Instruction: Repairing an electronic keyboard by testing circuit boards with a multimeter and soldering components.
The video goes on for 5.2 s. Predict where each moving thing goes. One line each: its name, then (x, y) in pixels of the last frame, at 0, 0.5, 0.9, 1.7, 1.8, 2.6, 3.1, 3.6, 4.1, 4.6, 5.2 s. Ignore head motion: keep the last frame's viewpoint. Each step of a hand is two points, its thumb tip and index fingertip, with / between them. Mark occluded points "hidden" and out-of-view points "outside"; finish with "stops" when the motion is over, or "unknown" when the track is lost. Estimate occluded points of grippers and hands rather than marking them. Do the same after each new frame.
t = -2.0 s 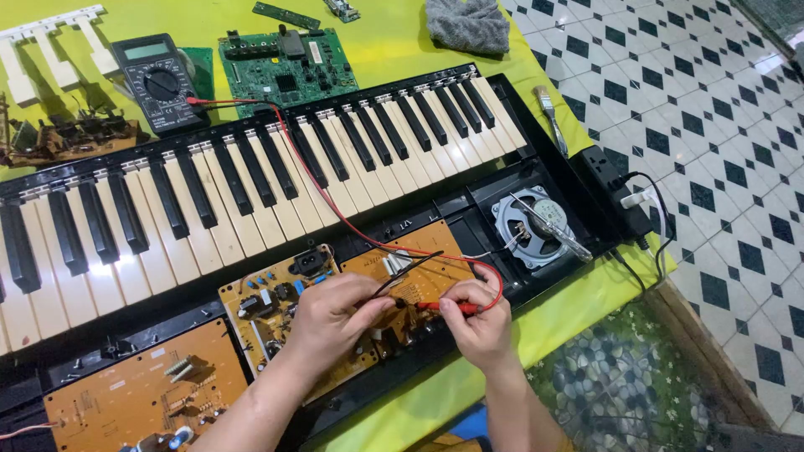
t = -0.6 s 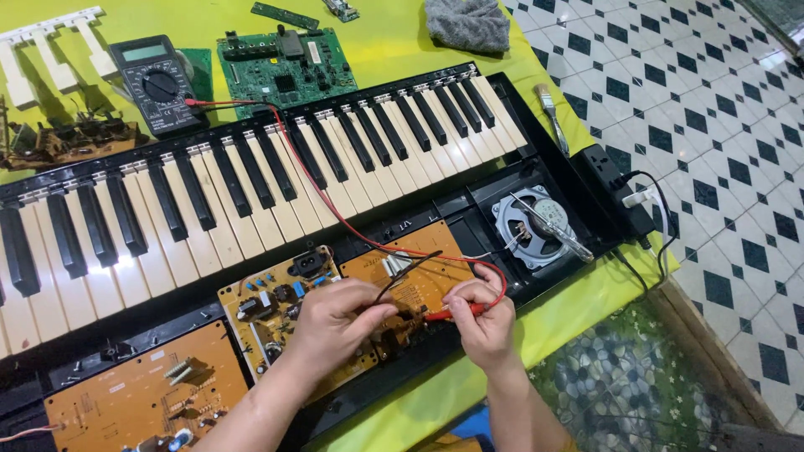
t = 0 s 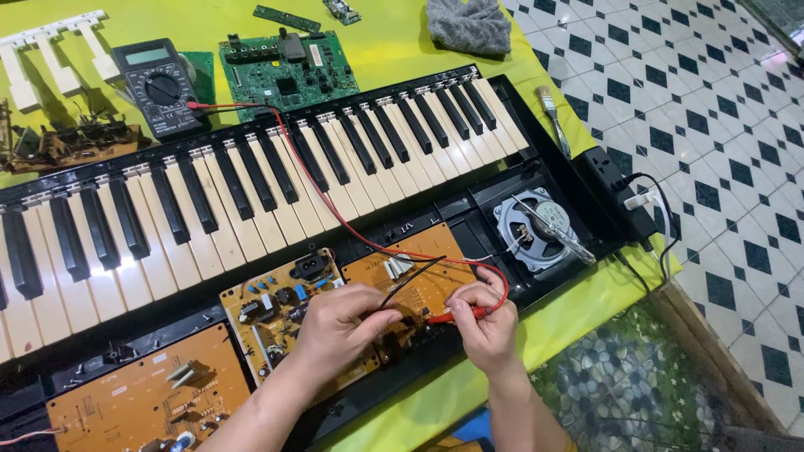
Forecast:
red multimeter probe: (454, 316) (453, 317) (453, 313) (456, 313) (456, 312) (453, 312) (455, 313) (456, 314) (470, 301) (463, 297) (463, 296)
right hand: (455, 298)/(453, 314) (456, 298)/(452, 314) (454, 296)/(453, 310) (456, 297)/(454, 312) (455, 296)/(453, 310) (453, 296)/(455, 313) (456, 295)/(460, 314) (457, 296)/(459, 313) (478, 282)/(469, 294) (464, 278)/(463, 291) (458, 281)/(462, 293)

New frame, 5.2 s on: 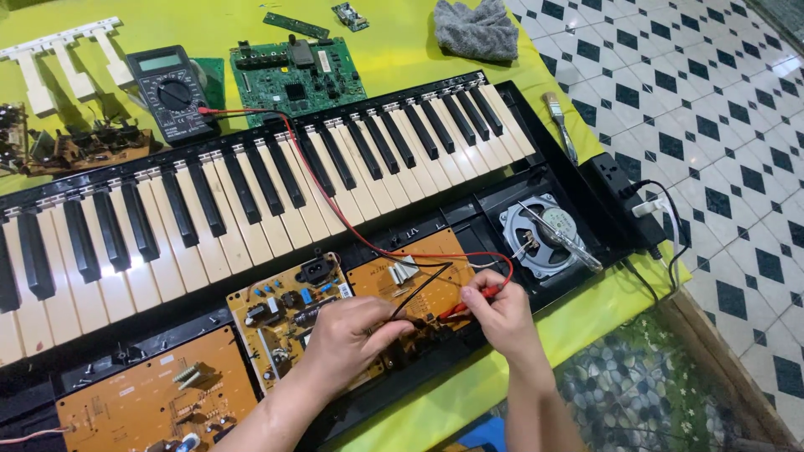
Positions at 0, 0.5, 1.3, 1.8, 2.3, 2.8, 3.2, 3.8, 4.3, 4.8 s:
black multimeter probe: (393, 315) (393, 314) (401, 319) stops
right hand: (464, 288)/(467, 299) (459, 289)/(463, 301) (445, 301)/(459, 314) (449, 299)/(464, 319) (447, 302)/(461, 318) (463, 300)/(468, 317) (460, 293)/(471, 321) (456, 295)/(464, 312) (461, 292)/(472, 318) (461, 293)/(470, 317)

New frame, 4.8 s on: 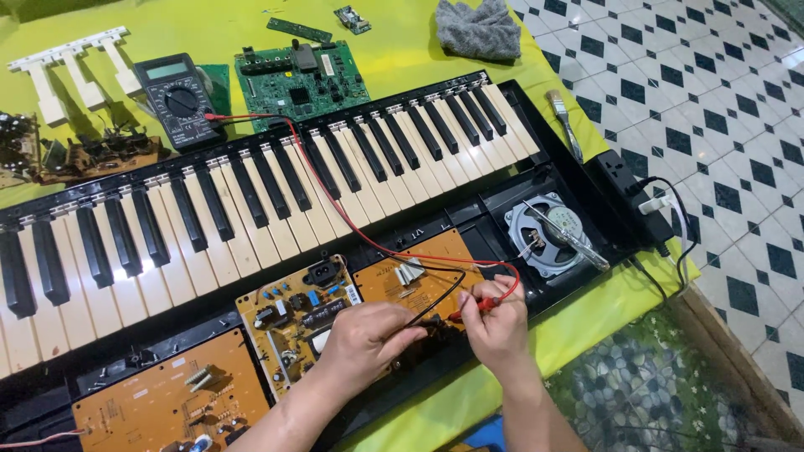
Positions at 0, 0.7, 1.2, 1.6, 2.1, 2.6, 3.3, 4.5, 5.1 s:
black multimeter probe: (412, 321) (442, 309) (447, 312) (451, 312) (451, 311) (449, 309) (441, 304) (431, 302) (425, 302)
left hand: (427, 334)/(414, 325) (455, 319)/(437, 316) (462, 322)/(442, 319) (465, 322)/(450, 317) (464, 319)/(446, 319) (466, 320)/(459, 300) (458, 311)/(433, 317) (450, 307)/(430, 311) (446, 306)/(425, 315)

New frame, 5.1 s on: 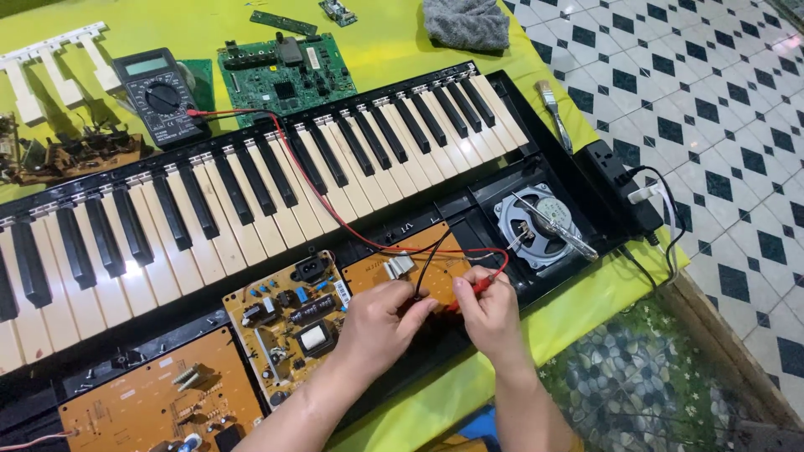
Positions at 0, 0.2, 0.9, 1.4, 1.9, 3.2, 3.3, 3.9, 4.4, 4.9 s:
red multimeter probe: (472, 291) (469, 289) (464, 292) (457, 299) stops
left hand: (435, 301)/(413, 310) (431, 299)/(410, 309) (420, 290)/(394, 311) (416, 289)/(391, 310) (423, 294)/(395, 311) (430, 296)/(404, 309) (430, 296)/(404, 310) (424, 293)/(394, 311) (426, 296)/(399, 311) (417, 287)/(407, 295)
right hand: (460, 280)/(465, 299) (452, 281)/(459, 302) (444, 290)/(448, 310) (431, 304)/(446, 312) (430, 309)/(440, 314) (432, 309)/(446, 313) (432, 308)/(443, 313) (435, 306)/(445, 312) (430, 313)/(435, 311) (426, 311)/(438, 309)

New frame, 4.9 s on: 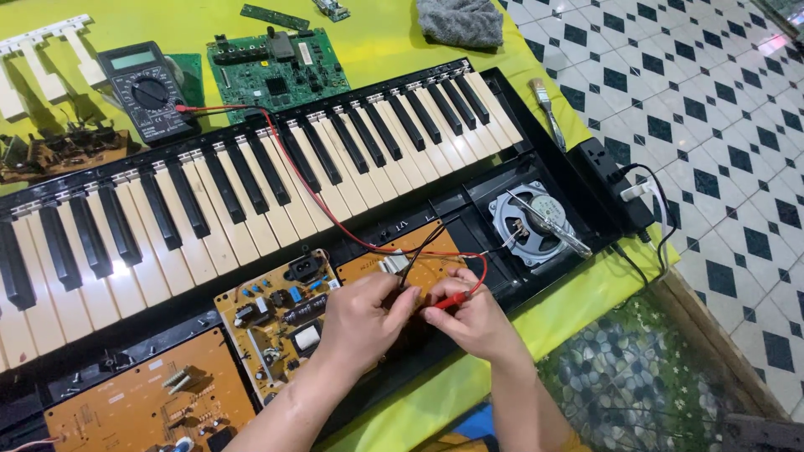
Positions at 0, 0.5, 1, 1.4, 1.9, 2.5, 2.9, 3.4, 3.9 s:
red multimeter probe: (451, 300) (451, 301) (450, 300) (447, 306) (444, 309) (442, 310) (440, 315) (441, 313) (448, 305)
black multimeter probe: (400, 288) (399, 287) (399, 287) (395, 287) (394, 287) (391, 287) (392, 288) (413, 297) (423, 298)
left hand: (412, 287)/(402, 295) (413, 290)/(406, 294) (412, 288)/(404, 292) (412, 285)/(398, 295) (413, 285)/(397, 296) (410, 285)/(396, 289) (410, 285)/(398, 289) (423, 302)/(405, 305) (428, 304)/(423, 285)
right hand: (420, 311)/(433, 309) (426, 307)/(437, 309) (424, 309)/(434, 308) (419, 319)/(429, 313) (418, 324)/(427, 313) (419, 323)/(422, 315) (418, 327)/(412, 315) (415, 325)/(430, 321) (424, 315)/(434, 313)

